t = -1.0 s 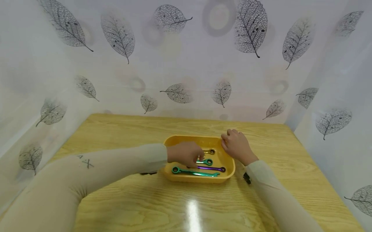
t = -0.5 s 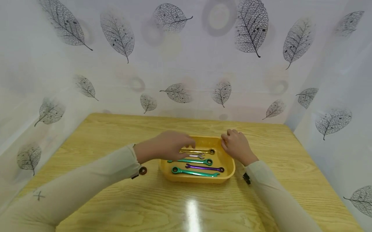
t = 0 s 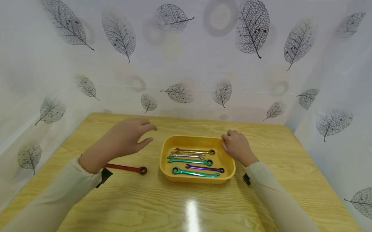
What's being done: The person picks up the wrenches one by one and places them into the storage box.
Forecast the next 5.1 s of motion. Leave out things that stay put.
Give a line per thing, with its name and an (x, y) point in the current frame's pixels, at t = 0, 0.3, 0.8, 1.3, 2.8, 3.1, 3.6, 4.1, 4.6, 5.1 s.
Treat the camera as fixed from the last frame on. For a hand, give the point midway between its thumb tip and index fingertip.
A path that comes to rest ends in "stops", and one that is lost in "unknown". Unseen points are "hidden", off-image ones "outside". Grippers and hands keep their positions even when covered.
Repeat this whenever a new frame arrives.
left hand: (153, 137) (134, 144) (119, 158) (120, 166) (121, 171) (122, 171) (121, 170) stops

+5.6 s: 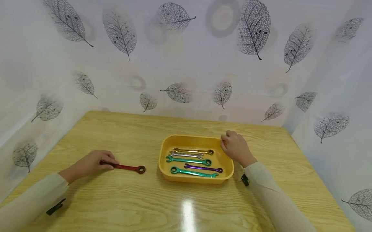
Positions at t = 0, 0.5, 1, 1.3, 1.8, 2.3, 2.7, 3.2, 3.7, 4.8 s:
red combination wrench: (122, 167) (122, 166) (122, 166) (120, 164) (121, 161) (122, 153) (126, 144) (136, 135) (157, 131) (194, 142)
left hand: (116, 167) (116, 168) (114, 167) (111, 165) (112, 163) (112, 155) (116, 147) (127, 138) (146, 134) (185, 144)

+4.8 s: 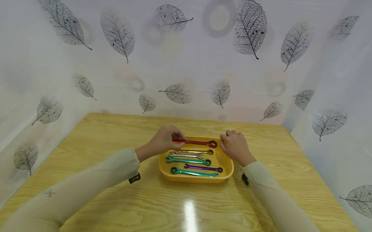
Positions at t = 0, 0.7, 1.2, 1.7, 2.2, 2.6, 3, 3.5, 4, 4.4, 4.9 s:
red combination wrench: (193, 142) (202, 152) (202, 154) (201, 157) (200, 161) (199, 162) (198, 163) (198, 164) stops
left hand: (184, 144) (194, 153) (195, 156) (196, 158) (192, 161) (192, 163) (190, 164) (190, 166) stops

